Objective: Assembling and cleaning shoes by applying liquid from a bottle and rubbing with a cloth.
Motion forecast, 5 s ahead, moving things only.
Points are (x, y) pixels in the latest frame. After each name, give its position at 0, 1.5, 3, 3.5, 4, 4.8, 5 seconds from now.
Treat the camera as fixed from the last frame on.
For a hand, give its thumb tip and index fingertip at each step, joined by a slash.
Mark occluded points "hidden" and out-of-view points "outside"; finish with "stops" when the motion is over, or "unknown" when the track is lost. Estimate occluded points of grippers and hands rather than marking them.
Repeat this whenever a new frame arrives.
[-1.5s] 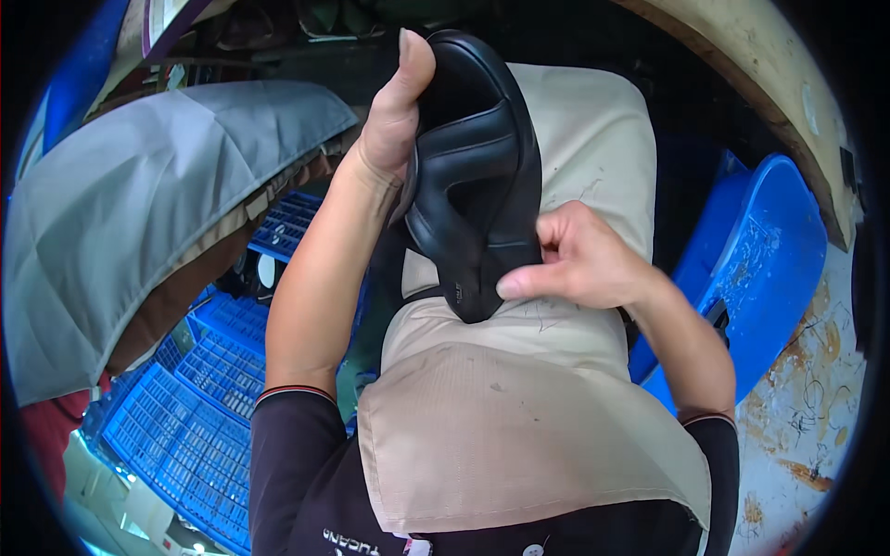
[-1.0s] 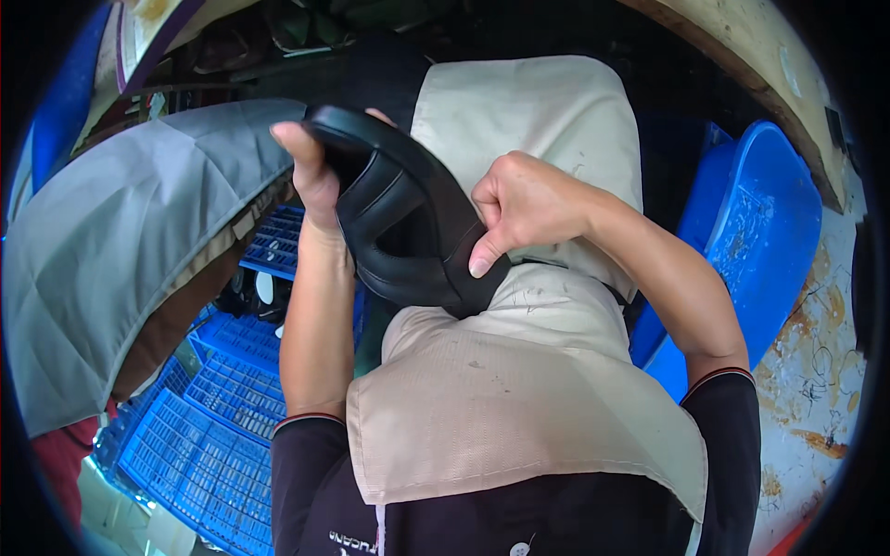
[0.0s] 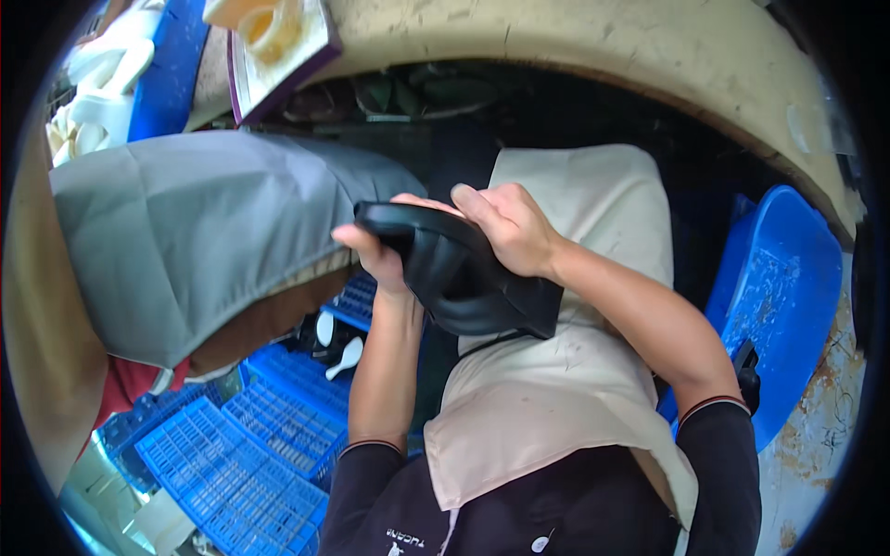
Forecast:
black wedge sandal with white sole: (459, 267) (601, 263) (623, 269) (616, 257) (600, 245) (580, 236) (579, 248)
left hand: (327, 228)/(435, 211) (594, 170)/(596, 182) (583, 235)/(589, 242) (575, 230)/(583, 228) (593, 155)/(600, 171) (577, 118)/(576, 146) (581, 140)/(567, 165)
right hand: (466, 198)/(481, 229) (614, 207)/(597, 197) (688, 215)/(650, 203) (677, 201)/(634, 184) (614, 210)/(593, 199) (574, 194)/(569, 207) (573, 199)/(570, 213)

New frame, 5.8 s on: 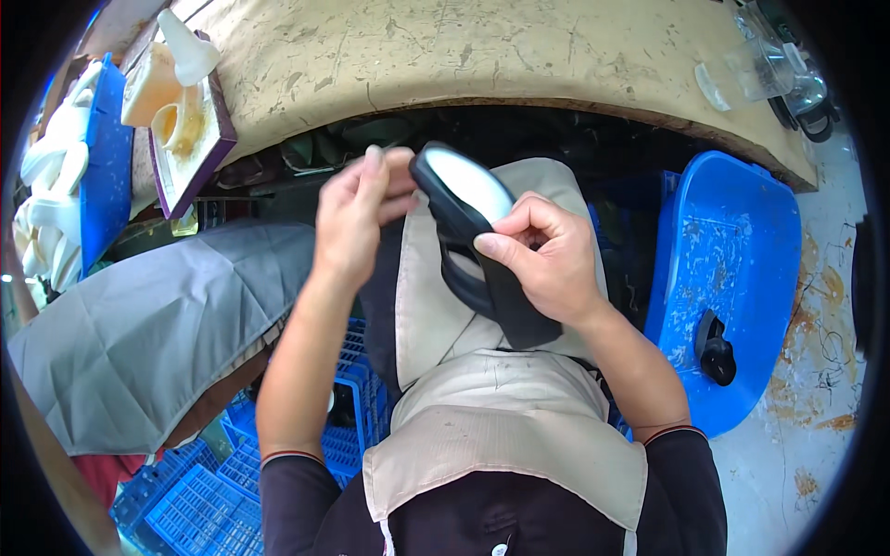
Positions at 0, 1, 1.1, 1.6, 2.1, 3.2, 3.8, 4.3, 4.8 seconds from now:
black wedge sandal with white sole: (480, 243) (437, 262) (438, 249) (416, 276) (429, 264) (504, 193) (515, 269) (491, 269) (457, 272)
left hand: (391, 146)/(420, 158) (408, 272)/(417, 244) (426, 264)/(426, 238) (339, 236)/(380, 217) (364, 224)/(400, 219) (354, 203)/(397, 169) (482, 205)/(511, 178) (462, 233)/(476, 185) (432, 252)/(435, 197)
right hand: (480, 232)/(482, 238) (461, 280)/(455, 253) (453, 274)/(456, 240) (448, 278)/(439, 241) (449, 272)/(442, 236) (636, 226)/(598, 194) (528, 217)/(507, 215) (503, 227)/(485, 218) (458, 239)/(446, 192)

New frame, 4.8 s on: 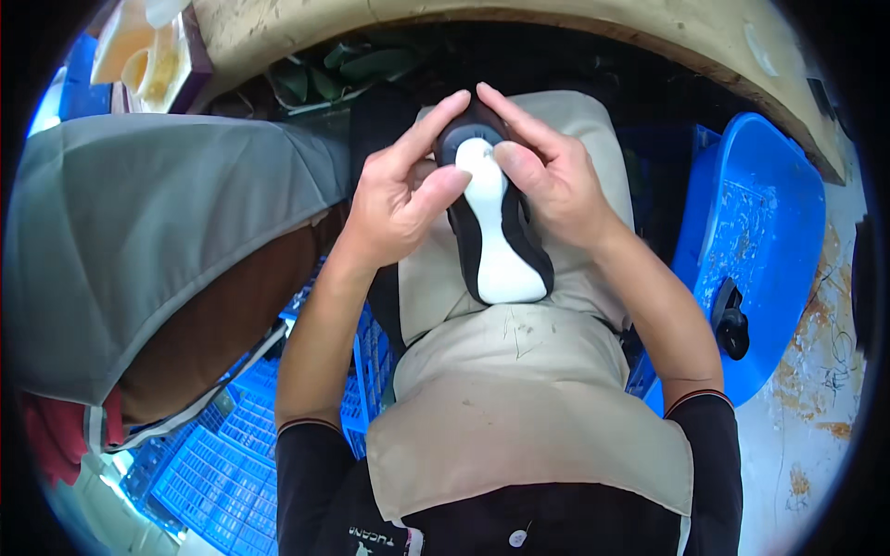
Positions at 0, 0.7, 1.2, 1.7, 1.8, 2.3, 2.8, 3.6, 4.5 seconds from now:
black wedge sandal with white sole: (491, 211) (442, 232) (441, 231) (423, 208) (427, 216) (475, 240) (444, 257) (314, 363) hidden
left hand: (461, 183)/(466, 115) (375, 145)/(411, 146) (381, 131)/(412, 142) (425, 221)/(403, 132) (417, 225)/(404, 137) (423, 273)/(414, 194) (431, 274)/(417, 218) (313, 393)/(287, 365) (461, 182)/(467, 150)
right hand: (495, 169)/(478, 113) (445, 247)/(452, 208) (444, 250)/(446, 193) (472, 283)/(457, 183) (471, 281)/(451, 187) (559, 214)/(515, 159) (463, 258)/(467, 250) (461, 292)/(446, 244) (734, 304)/(757, 306)

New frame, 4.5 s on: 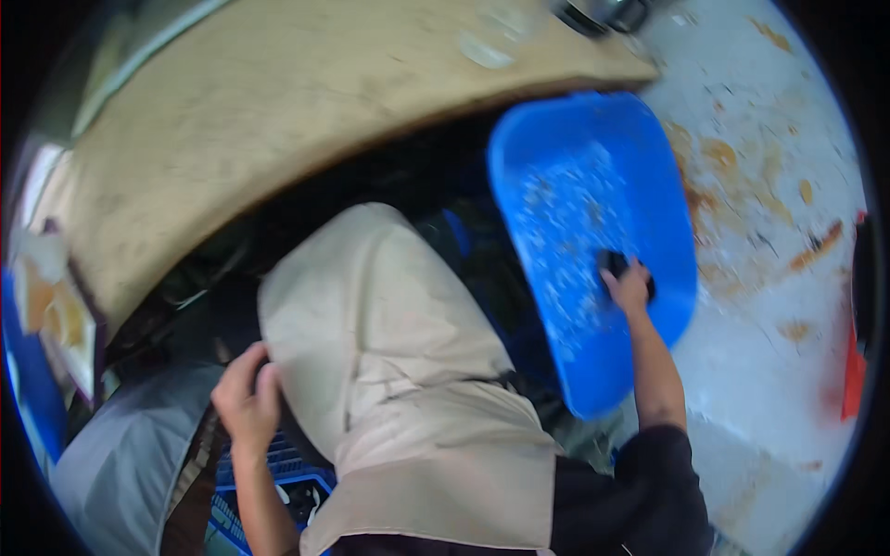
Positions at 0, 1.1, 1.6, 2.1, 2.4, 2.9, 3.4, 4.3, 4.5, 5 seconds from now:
dark gray shoe upper with white insole: (623, 275) hidden hidden (42, 304) hidden (247, 494) (255, 441) (231, 448) (232, 447) (312, 378)
white wedge sole: hidden hidden hidden hidden (404, 537) (426, 456) (367, 458) (320, 415) (319, 416) (325, 459)
left hand: (273, 371)/(263, 349) (34, 260)/(58, 271) (43, 224)/(60, 237) (39, 267)/(50, 244) (33, 326)/(29, 273) (191, 385)/(180, 334) (208, 382)/(235, 339) (226, 362)/(259, 336) (227, 361)/(260, 337) (246, 415)/(287, 396)
right hand: (606, 274)/(632, 257) (41, 155)/(54, 117) unknown

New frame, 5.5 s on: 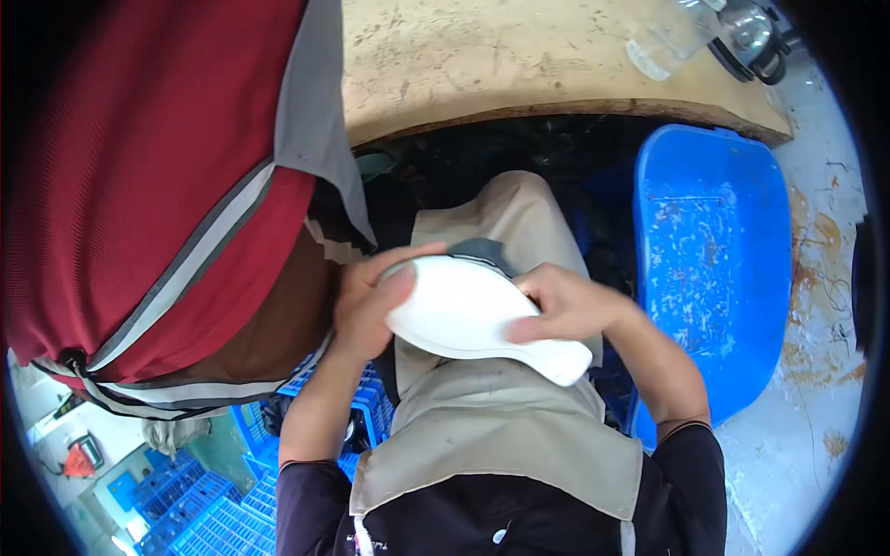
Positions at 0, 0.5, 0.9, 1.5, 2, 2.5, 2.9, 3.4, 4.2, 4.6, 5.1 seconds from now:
dark gray shoe upper with white insole: (473, 257) (486, 249) (471, 263) (426, 283) (414, 288) (401, 301) (400, 277) (409, 282) (407, 282) (398, 192) (416, 280)
white wedge sole: (480, 317) (555, 257) (526, 270) (460, 266) (444, 269) (439, 271) (437, 260) (444, 269) (439, 264) (353, 206) (379, 278)
left hand: (404, 280)/(431, 251) (435, 213)/(457, 184) (441, 207)/(463, 189) (392, 217)/(422, 205) (386, 225)/(417, 212) (380, 228)/(406, 213) (379, 248)/(405, 236) (410, 262)/(427, 261) (420, 342)/(431, 283) (364, 241)/(329, 208) (374, 264)/(376, 251)
right hand: (509, 332)/(509, 320) (600, 267)/(547, 221) (530, 308)/(523, 242) (468, 298)/(461, 257) (454, 310)/(454, 249) (452, 319)/(443, 255) (441, 300)/(435, 250) (435, 298)/(439, 243) (426, 310)/(429, 244) (343, 293)/(375, 202) (406, 260)/(404, 247)

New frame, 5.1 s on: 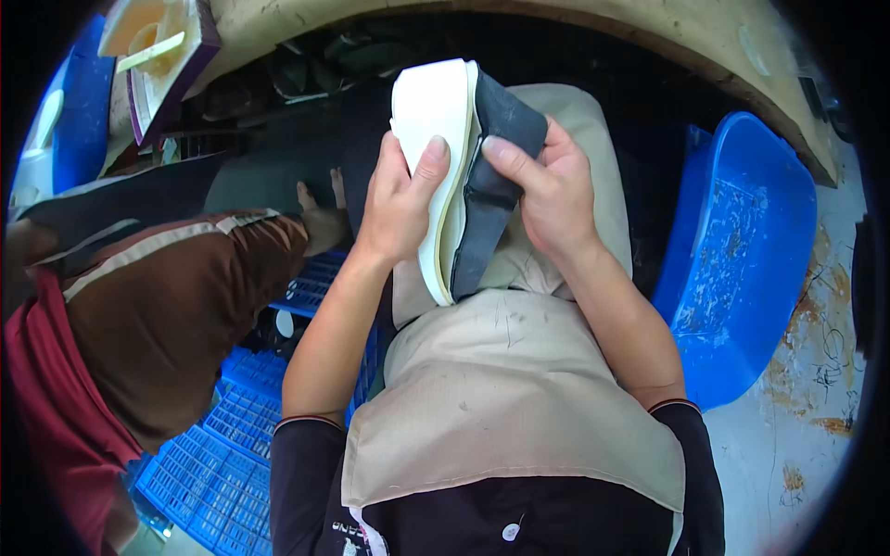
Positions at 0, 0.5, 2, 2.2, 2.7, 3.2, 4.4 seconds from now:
dark gray shoe upper with white insole: (494, 181) (484, 185) (458, 180) (442, 173) (447, 126) (506, 93) (443, 133)
white wedge sole: (437, 167) (431, 170) (412, 170) (392, 167) (423, 7) outside (463, 25)
clear plastic bottle with white cap: (773, 53) (773, 53) (773, 53) (773, 53) (773, 53) (773, 53) (710, 62)
left hand: (436, 145)/(428, 133) (433, 151)/(428, 143) (411, 144)/(402, 141) (385, 142)/(394, 139) (460, 159)/(386, 51) (499, 115)/(431, 14) (454, 132)/(434, 67)
right hand: (495, 148)/(488, 130) (480, 150)/(479, 136) (435, 230)/(443, 195) (436, 227)/(434, 206) (504, 100)/(492, 34) (566, 81)/(580, 33) unknown

